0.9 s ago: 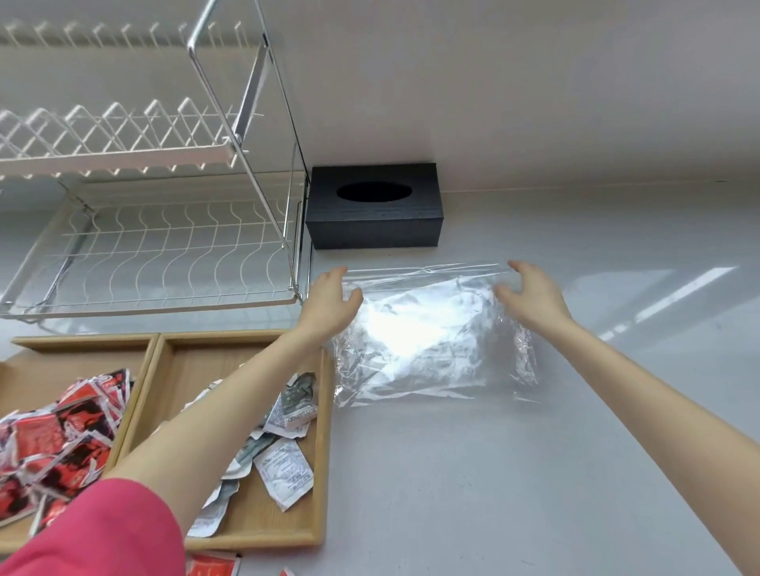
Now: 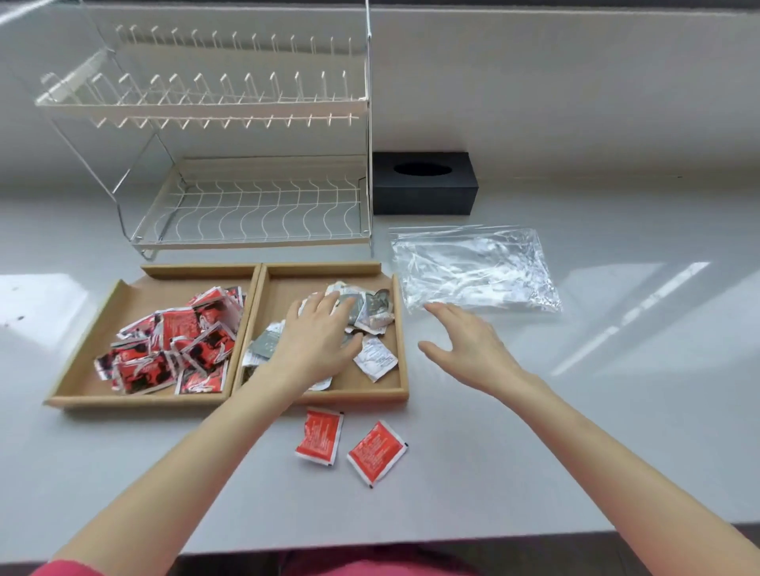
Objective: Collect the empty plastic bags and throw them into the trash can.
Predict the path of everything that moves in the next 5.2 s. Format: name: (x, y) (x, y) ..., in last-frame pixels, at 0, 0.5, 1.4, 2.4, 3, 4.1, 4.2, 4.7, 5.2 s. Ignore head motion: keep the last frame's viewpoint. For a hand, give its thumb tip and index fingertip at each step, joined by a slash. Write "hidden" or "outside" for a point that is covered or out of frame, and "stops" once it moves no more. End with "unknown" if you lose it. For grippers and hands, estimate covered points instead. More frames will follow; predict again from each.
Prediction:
red sachet: (321, 436) (321, 436) (310, 453) (170, 332) (173, 326) (165, 334) stops
red sachet: (376, 453) (376, 453) (354, 443) (212, 336) (203, 341) stops
left hand: (359, 333)/(352, 295) (323, 437)/(328, 399) (311, 444)/(309, 434) (167, 327)/(163, 309) (178, 320)/(171, 291) (422, 286)/(412, 268) (437, 287)/(427, 279) (474, 285)/(467, 301) (463, 282)/(468, 279)
right hand: (418, 341)/(419, 300) (372, 440)/(372, 407) (341, 432)/(344, 424) (202, 326)/(214, 318) (199, 324)/(211, 304) (453, 295)/(449, 267) (468, 288)/(462, 262) (476, 235)/(471, 213) (468, 255)/(466, 223)

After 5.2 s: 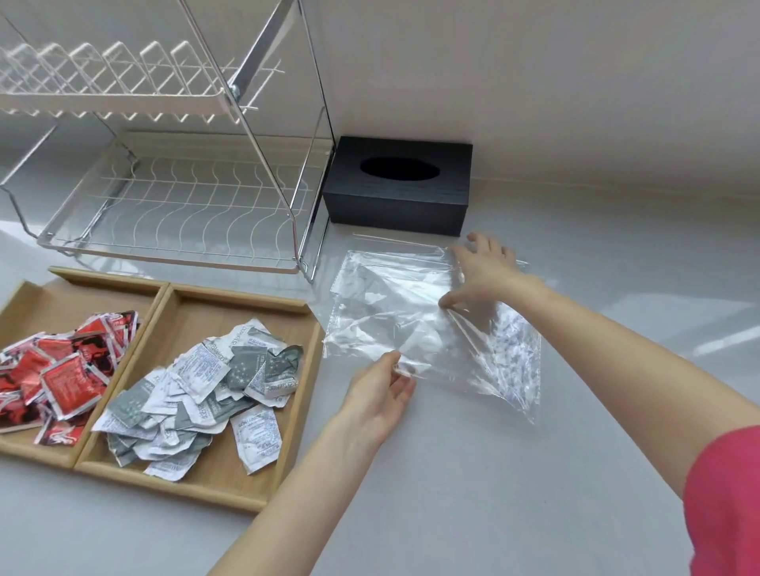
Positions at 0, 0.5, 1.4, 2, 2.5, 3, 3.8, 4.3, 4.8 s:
clear plastic bags: (430, 324) (425, 344) (262, 506) outside outside outside outside outside outside
left hand: (402, 355)/(404, 357) (377, 355)/(391, 353) (181, 472)/(176, 484) outside outside outside outside outside outside
right hand: (438, 301)/(452, 250) (450, 309)/(470, 277) (323, 456)/(332, 451) outside outside outside outside/(203, 569) (198, 574)/(217, 559) outside/(198, 570)

